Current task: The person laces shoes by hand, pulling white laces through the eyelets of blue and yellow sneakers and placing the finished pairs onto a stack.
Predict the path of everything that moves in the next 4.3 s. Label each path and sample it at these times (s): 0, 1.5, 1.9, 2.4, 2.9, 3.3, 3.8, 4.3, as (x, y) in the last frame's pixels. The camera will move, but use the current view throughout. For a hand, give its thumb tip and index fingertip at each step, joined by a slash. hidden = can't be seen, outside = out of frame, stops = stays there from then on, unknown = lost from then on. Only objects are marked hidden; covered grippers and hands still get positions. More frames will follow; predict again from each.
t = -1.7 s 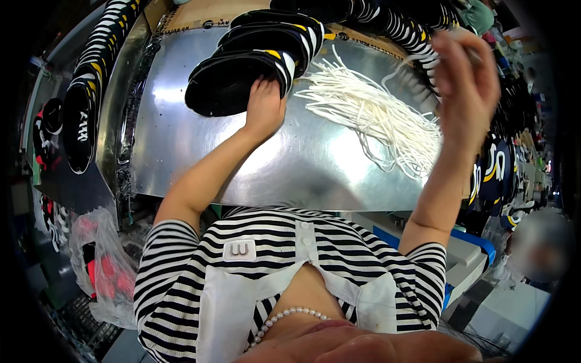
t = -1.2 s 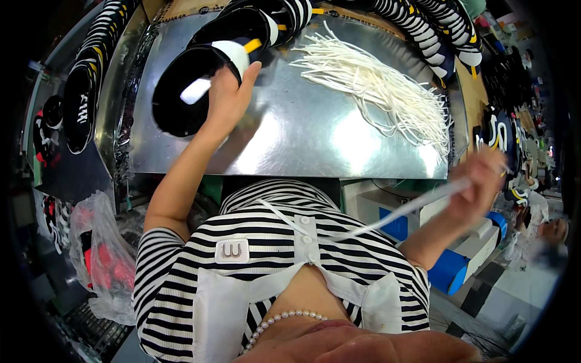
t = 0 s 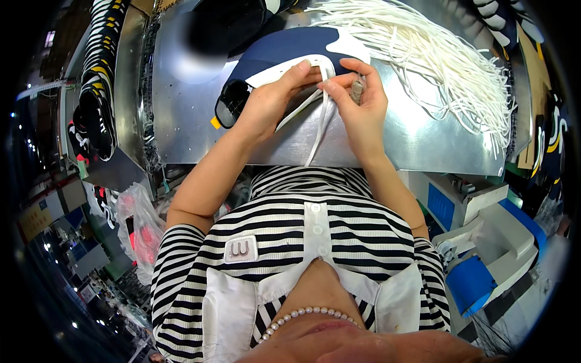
navy, white and yellow sneaker upper: (290, 68) (274, 78) (283, 74) (277, 51) (281, 93) (285, 93) stops
white shoelace: (322, 127) (299, 126) (310, 122) (310, 103) (343, 124) (338, 107) (323, 91) (358, 71)
small lacing awl: (358, 89) hidden (370, 51) (323, 102) (389, 111) (334, 61) hidden hidden
left hand: (303, 64)/(316, 72) (281, 78)/(296, 79) (291, 66)/(294, 76) (286, 75)/(281, 57) (291, 112)/(290, 93) (309, 99)/(302, 88) (311, 89)/(300, 87) (306, 103)/(312, 87)
right hand: (326, 84)/(338, 65) (354, 93)/(359, 66) (347, 58)/(357, 47) (299, 108)/(296, 106) (362, 112)/(358, 104) (320, 75)/(315, 64) (330, 105)/(333, 105) (311, 96)/(322, 87)

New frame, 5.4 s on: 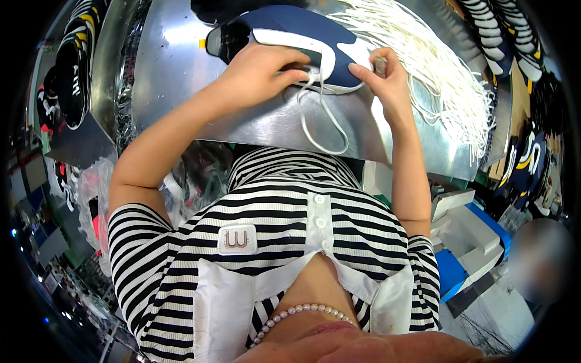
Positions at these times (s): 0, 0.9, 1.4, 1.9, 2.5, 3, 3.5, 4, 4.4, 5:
navy, white and yellow sneaker upper: (292, 47) (306, 56) (343, 80) (347, 75) (314, 71) (311, 68) (310, 66) (310, 67) (313, 86) (308, 80)
white shoelace: (322, 123) (314, 116) (208, 59) (359, 96) (337, 98) (336, 105) (333, 113) (337, 101) (356, 105) (333, 98)
small lacing awl: (380, 66) (376, 82) (415, 99) (412, 95) (362, 78) (370, 95) (348, 56) hidden hidden hidden
left hand: (303, 73)/(305, 65) (300, 57)/(298, 52) (96, 59)/(94, 61) (349, 62)/(350, 58) (340, 62)/(329, 81) (335, 80)/(325, 77) (334, 88)/(331, 87) (332, 80)/(328, 65) (304, 103)/(306, 101) (326, 81)/(320, 84)
right hand: (350, 69)/(370, 64) (351, 80)/(366, 76) (397, 97)/(404, 93) (394, 91)/(393, 85) (343, 76)/(355, 59) (352, 87)/(356, 80) (336, 81)/(340, 81) (346, 58)/(344, 55) (347, 52)/(344, 51) (340, 53)/(341, 52)

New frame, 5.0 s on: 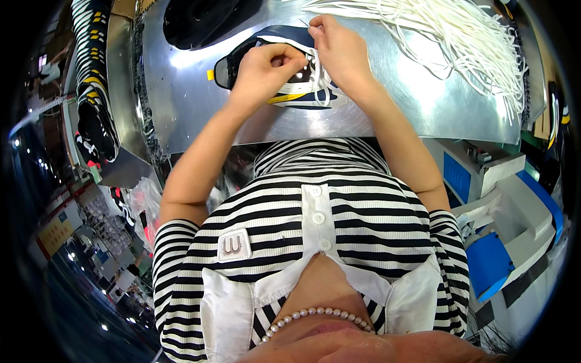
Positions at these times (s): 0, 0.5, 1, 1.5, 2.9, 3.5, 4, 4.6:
navy, white and yellow sneaker upper: (286, 67) (289, 70) (285, 72) (288, 72) (283, 67) (280, 77) (273, 79) (275, 63)
white shoelace: (318, 77) (302, 70) (226, 40) (318, 78) (298, 85) (311, 90) (307, 90) (282, 80)
small lacing awl: hidden hidden hidden hidden hidden (322, 40) (300, 51) hidden
left hand: (303, 62)/(301, 67) (246, 98)/(248, 94) (74, 91)/(71, 90) (300, 94)/(294, 94) (292, 104)/(291, 98) (294, 107)/(287, 77) (287, 75)/(275, 61) (276, 80)/(273, 61)
right hand: (310, 29)/(315, 28) (324, 24)/(324, 25) (317, 24)/(321, 23) (333, 30)/(336, 20) (296, 86)/(296, 82) (298, 49)/(297, 47) (301, 61)/(304, 53) (283, 71)/(290, 62)

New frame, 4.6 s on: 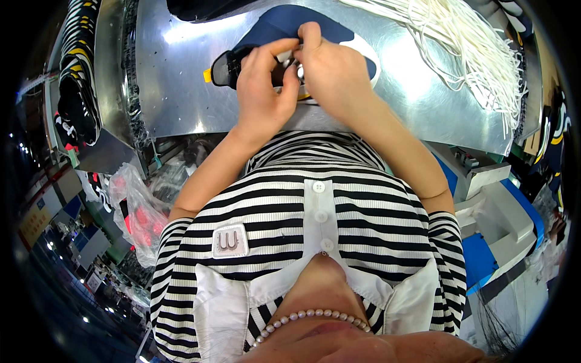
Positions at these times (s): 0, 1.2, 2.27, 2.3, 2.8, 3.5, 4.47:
navy, white and yellow sneaker upper: (295, 50) (306, 44) (328, 11) (327, 11) (312, 39) (312, 42) (299, 37)
white shoelace: (300, 69) (336, 51) (354, 20) (353, 19) (346, 37) (338, 55) (330, 84)
small lacing awl: hidden (368, 77) (377, 65) (376, 66) (373, 48) hidden hidden
left hand: (294, 68)/(294, 48) (321, 63)/(319, 49) (337, 52)/(342, 40) (337, 51)/(341, 38) (323, 57)/(320, 46) (328, 61)/(318, 48) (315, 75)/(320, 70)
right hand: (301, 60)/(311, 51) (345, 82)/(351, 75) (348, 61)/(347, 54) (347, 62)/(345, 55) (350, 46)/(352, 37) (357, 84)/(362, 78) (353, 62)/(349, 48)

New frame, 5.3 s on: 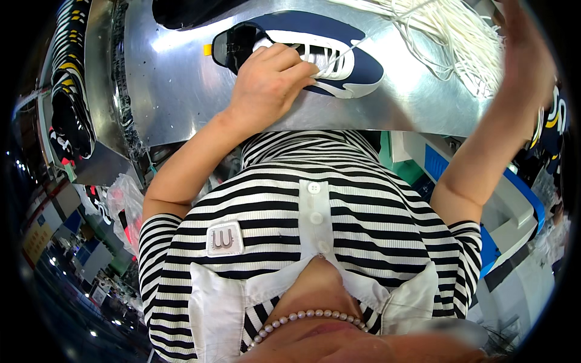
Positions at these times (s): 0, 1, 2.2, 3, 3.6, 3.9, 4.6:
navy, white and yellow sneaker upper: (300, 54) (286, 50) (287, 55) (296, 45) (294, 51) (290, 45) (281, 48)
white shoelace: (345, 53) (314, 56) (311, 65) (294, 63) (293, 68) (309, 48) (298, 41)
small lacing awl: hidden (347, 50) (342, 32) (307, 141) (292, 138) (316, 94) (327, 58)
left hand: (310, 80)/(313, 66) (300, 47)/(280, 25) (304, 65)/(300, 24) (295, 24)/(289, 9) (283, 30)/(287, 16) (288, 46)/(289, 23) (293, 70)/(280, 55)

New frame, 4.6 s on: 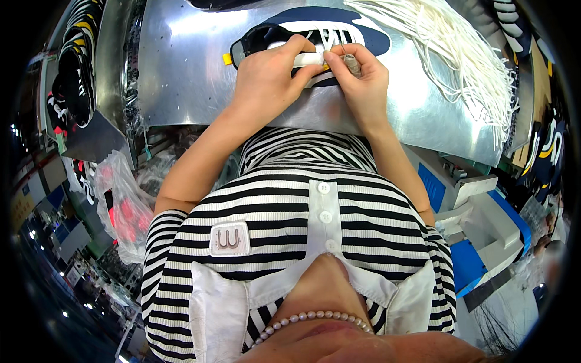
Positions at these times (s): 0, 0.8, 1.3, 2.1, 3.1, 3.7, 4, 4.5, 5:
navy, white and yellow sneaker upper: (310, 45) (315, 44) (310, 60) (129, 25) outside stops
white shoelace: (327, 42) (332, 45) (336, 62) hidden hidden hidden hidden hidden hidden
navy, white and yellow sneaker upper: (220, 4) (220, 4) (220, 4) (220, 4) outside (272, 51) (268, 49) (286, 19) (288, 20)
white shoelace: hidden hidden hidden hidden hidden (301, 81) (304, 78) (329, 81) (332, 75)
small lacing awl: (351, 64) hidden hidden hidden hidden (342, 34) (331, 32) (358, 34) (348, 35)
left hand: (317, 68)/(307, 52) (317, 80)/(322, 61) (300, 95)/(293, 79) (131, 23)/(130, 16) outside (228, 50)/(218, 40) (290, 12)/(301, 38) (316, 15)/(326, 22) (320, 25)/(321, 24)
right hand: (326, 57)/(329, 57) (332, 70)/(335, 71) (369, 34)/(369, 31) outside unknown

